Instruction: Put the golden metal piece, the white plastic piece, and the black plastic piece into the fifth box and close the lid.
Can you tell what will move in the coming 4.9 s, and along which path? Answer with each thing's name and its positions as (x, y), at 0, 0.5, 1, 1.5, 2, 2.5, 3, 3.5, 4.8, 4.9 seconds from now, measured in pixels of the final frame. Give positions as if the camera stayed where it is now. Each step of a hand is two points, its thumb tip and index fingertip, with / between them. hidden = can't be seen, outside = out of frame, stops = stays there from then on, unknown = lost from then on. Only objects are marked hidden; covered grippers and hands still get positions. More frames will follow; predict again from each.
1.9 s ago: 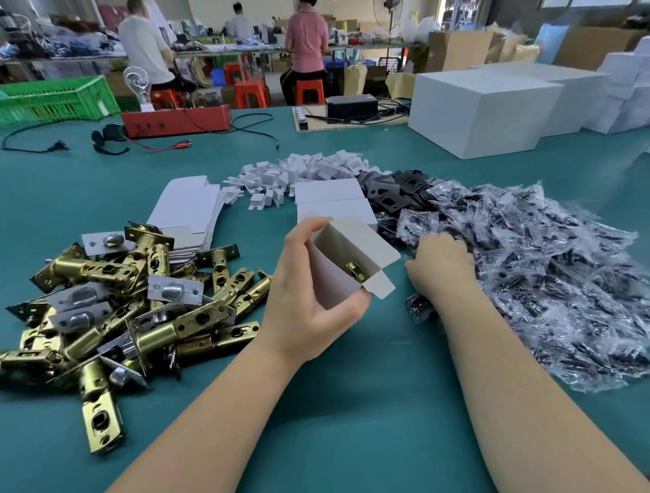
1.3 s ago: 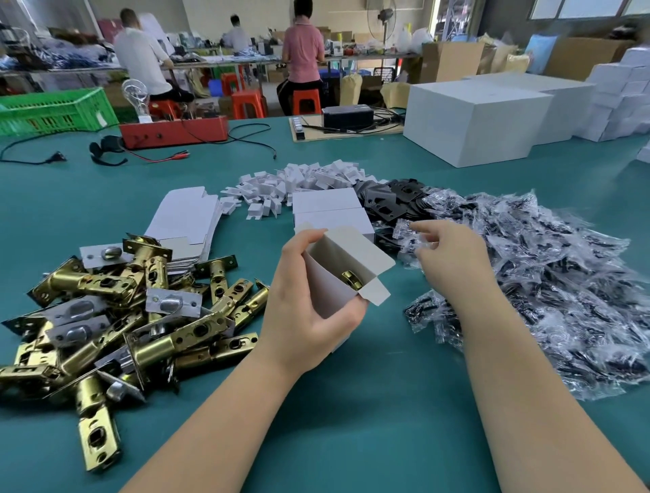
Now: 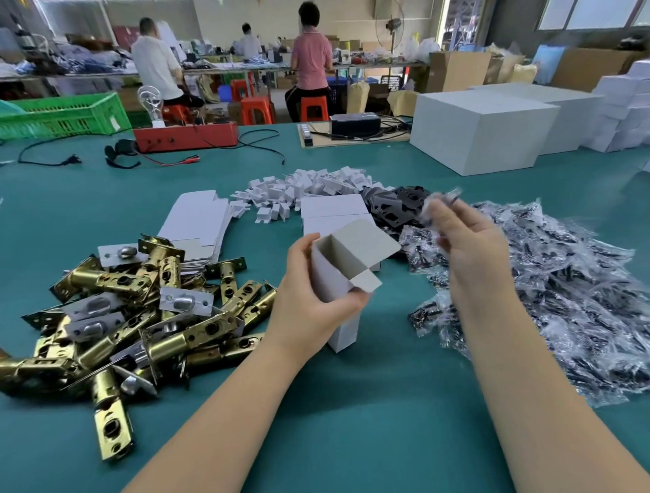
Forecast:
white cardboard box: (342, 285) (372, 280) (361, 279) (327, 267) (342, 284) (353, 283) (351, 301) stops
golden metal door latch: hidden hidden hidden (341, 256) (345, 272) (357, 270) hidden hidden hidden hidden
small clear bag of black parts: (439, 206) (381, 242) hidden hidden hidden hidden hidden hidden hidden hidden
left hand: (370, 296)/(328, 233) (388, 320)/(354, 233) (383, 314)/(347, 232) (361, 276)/(310, 222) (369, 284)/(331, 245) (365, 276)/(346, 251) (347, 265)/(312, 235) (337, 264)/(343, 248) (337, 257)/(349, 246) (338, 259)/(350, 247)
right hand: (432, 202)/(422, 209) (378, 225)/(387, 217) (371, 232)/(346, 254) (385, 275)/(359, 218) (382, 283)/(358, 214) (359, 248)/(367, 204) (362, 258)/(358, 252) (361, 267)/(351, 248) (373, 248)/(362, 237) (372, 248)/(361, 240)

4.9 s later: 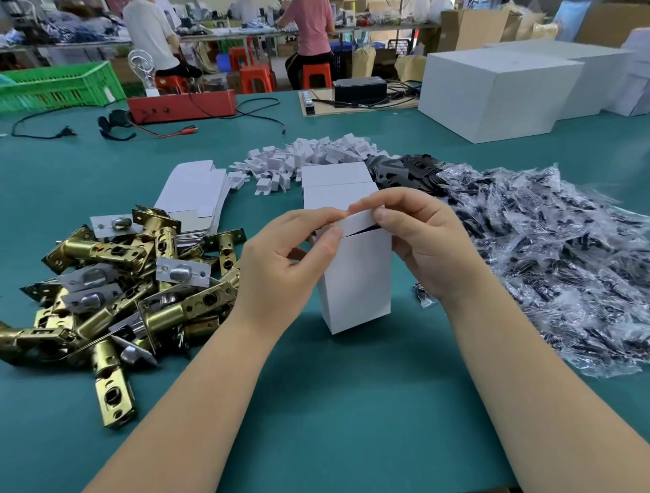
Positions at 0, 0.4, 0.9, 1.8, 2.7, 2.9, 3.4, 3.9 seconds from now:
left hand: (336, 225)/(349, 211) (347, 230)/(356, 216) (336, 230)/(345, 202) (326, 215)/(347, 206) (333, 222)/(352, 204) (343, 231)/(355, 213) (329, 225)/(350, 212) (344, 232)/(359, 216)
right hand: (374, 214)/(361, 205) (366, 235)/(364, 217) (338, 247)/(346, 202) (359, 211)/(349, 210) (363, 209)/(347, 211) (364, 213)/(346, 217) (349, 250)/(352, 217) (352, 253)/(356, 220)

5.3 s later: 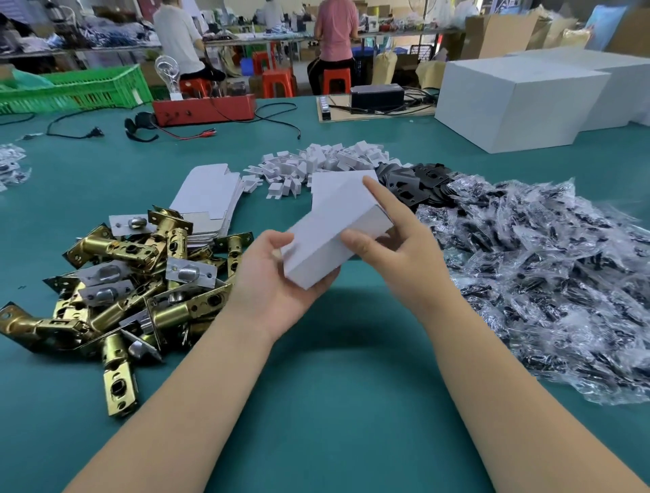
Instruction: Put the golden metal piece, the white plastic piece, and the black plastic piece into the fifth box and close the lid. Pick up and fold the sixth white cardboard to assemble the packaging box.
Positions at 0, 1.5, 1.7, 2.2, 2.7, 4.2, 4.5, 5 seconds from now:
white cardboard box: hidden (370, 153) (365, 155) (359, 155) (345, 167) stops
white cardboard box: (204, 192) (204, 192) (204, 192) (204, 192) (204, 192) (322, 179) (336, 232) (338, 272)
left hand: (301, 232)/(327, 225) (353, 178)/(332, 149) (338, 179)/(332, 157) (328, 178)/(329, 160) (303, 161)/(297, 153) (275, 198)/(286, 183) (347, 258)/(359, 245) (340, 267)/(387, 258)
right hand: (339, 231)/(363, 173) (368, 241)/(369, 223) (369, 242)/(368, 225) (367, 242)/(366, 226) (367, 242)/(367, 226) (367, 221)/(364, 203) (345, 248)/(349, 237) (350, 251)/(371, 193)

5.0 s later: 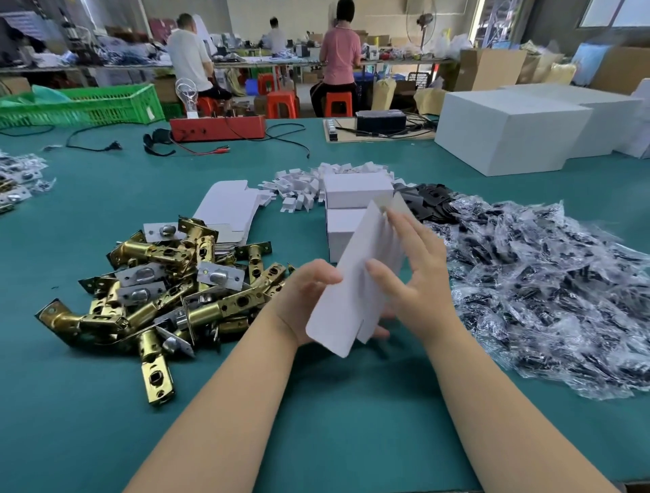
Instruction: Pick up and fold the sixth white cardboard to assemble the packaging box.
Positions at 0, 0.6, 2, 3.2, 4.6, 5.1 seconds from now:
white cardboard box: (357, 276) (353, 288) (363, 277) (375, 314) (374, 239) (374, 244)
left hand: (361, 271)/(400, 265) (360, 254)/(372, 268) (346, 235)/(360, 225) (343, 233)/(368, 245) (309, 217)/(329, 217) (311, 214)/(314, 199)
right hand: (368, 258)/(385, 209) (377, 244)/(395, 217) (373, 248)/(397, 205) (367, 250)/(361, 245) (389, 250)/(380, 239) (375, 257)/(377, 242)

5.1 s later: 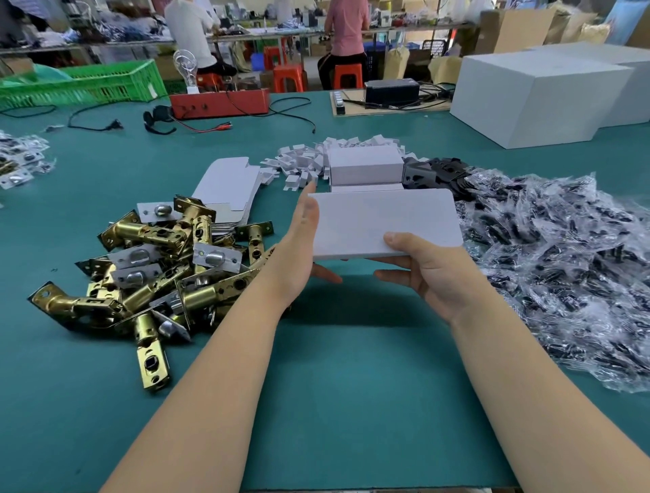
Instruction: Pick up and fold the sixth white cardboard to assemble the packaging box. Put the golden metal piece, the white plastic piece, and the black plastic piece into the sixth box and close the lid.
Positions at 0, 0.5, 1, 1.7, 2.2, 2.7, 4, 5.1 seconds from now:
white cardboard box: (381, 223) (399, 205) (368, 239) (373, 254) (371, 256) (370, 248) (361, 253) (361, 261)
golden metal door latch: (215, 293) (215, 293) (215, 293) (215, 293) (215, 293) (215, 293) (215, 293) (352, 171)
left hand: (310, 190)/(316, 174) (347, 231)/(342, 224) (337, 206)/(345, 209) (372, 243)/(367, 188) (400, 255)/(360, 206) (403, 247)/(353, 209) (301, 255)/(291, 201) (357, 129)/(342, 123)
right hand: (381, 237)/(383, 220) (412, 206)/(424, 188) (375, 227)/(386, 187) (392, 214)/(369, 220) (426, 205)/(415, 197) (375, 224)/(390, 188) (357, 242)/(371, 219) (355, 240)/(366, 215)

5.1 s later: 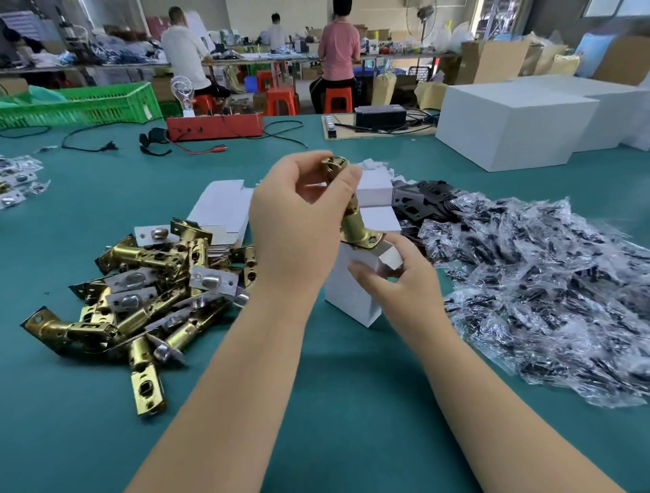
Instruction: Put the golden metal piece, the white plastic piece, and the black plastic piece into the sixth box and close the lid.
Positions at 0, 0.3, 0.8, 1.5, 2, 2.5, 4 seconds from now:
golden metal door latch: (347, 203) (363, 214) (364, 214) (353, 209) (355, 239) (353, 240) (347, 242)
left hand: (351, 163)/(337, 158) (370, 175)/(353, 164) (367, 178)/(350, 159) (354, 177)/(334, 162) (367, 227)/(340, 195) (317, 201)/(310, 216) (347, 202)/(359, 181)

